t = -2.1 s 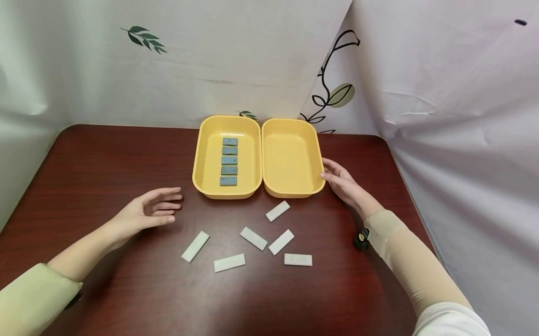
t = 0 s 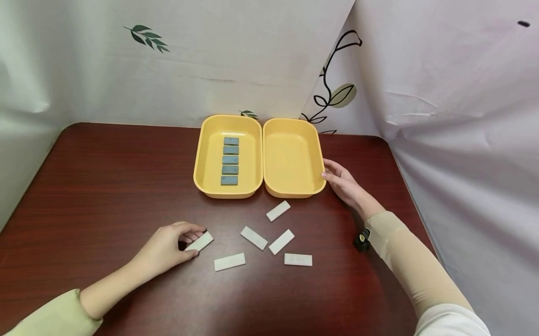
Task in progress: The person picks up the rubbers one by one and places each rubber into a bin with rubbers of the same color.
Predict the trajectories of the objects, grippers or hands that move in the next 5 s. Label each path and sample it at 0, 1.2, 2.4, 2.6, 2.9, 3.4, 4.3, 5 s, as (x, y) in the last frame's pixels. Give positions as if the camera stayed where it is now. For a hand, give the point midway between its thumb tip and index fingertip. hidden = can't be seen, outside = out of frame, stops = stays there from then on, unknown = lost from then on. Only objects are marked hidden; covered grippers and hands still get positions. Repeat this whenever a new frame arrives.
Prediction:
white rectangular rubber: (200, 245) (201, 248) (225, 212) (229, 203) (234, 188) (244, 157) (274, 129) (289, 132)
left hand: (195, 246) (196, 250) (223, 211) (227, 202) (231, 187) (241, 155) (272, 126) (286, 129)

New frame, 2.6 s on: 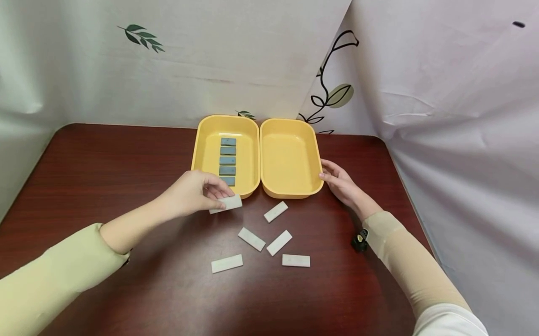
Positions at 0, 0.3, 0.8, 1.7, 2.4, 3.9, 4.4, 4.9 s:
white rectangular rubber: (226, 204) (231, 189) (241, 158) (271, 129) (286, 132) (285, 144) stops
left hand: (224, 204) (228, 188) (238, 155) (269, 126) (283, 130) (282, 141) stops

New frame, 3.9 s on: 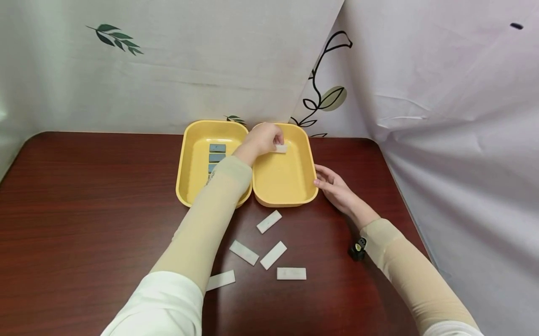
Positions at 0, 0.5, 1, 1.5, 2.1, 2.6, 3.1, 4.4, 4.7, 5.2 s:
left hand: (273, 146) (272, 145) (273, 143) (274, 143) (273, 144) (274, 143) (280, 140) (251, 169) (244, 189) (237, 228)

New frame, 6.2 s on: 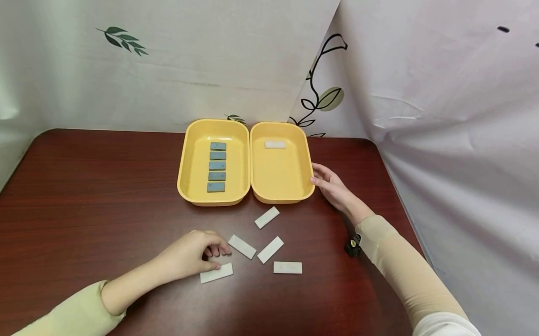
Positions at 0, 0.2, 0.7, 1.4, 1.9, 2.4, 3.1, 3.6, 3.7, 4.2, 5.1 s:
white rectangular rubber: (216, 273) (216, 273) (217, 271) (218, 274) (218, 275) (219, 270) (226, 255) (235, 237) (238, 234) (253, 214) (263, 172)
left hand: (220, 265) (219, 268) (218, 276) (217, 279) (218, 280) (218, 276) (224, 260) (234, 241) (237, 238) (254, 217) (262, 172)

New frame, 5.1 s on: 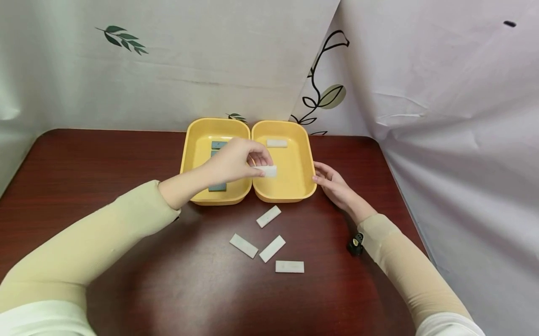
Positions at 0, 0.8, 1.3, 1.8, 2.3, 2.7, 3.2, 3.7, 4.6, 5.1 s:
white rectangular rubber: (264, 171) (278, 151) (280, 145) (279, 146) (277, 149) (277, 151) (277, 154) (278, 154) stops
left hand: (263, 171) (276, 151) (278, 145) (278, 143) (276, 146) (275, 147) stops

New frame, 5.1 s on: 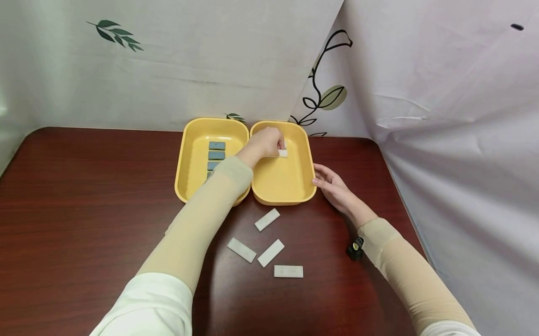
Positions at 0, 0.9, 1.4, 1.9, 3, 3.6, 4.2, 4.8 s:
left hand: (275, 151) (276, 146) (283, 147) (283, 166) (252, 230) (246, 245) (239, 250) (238, 252)

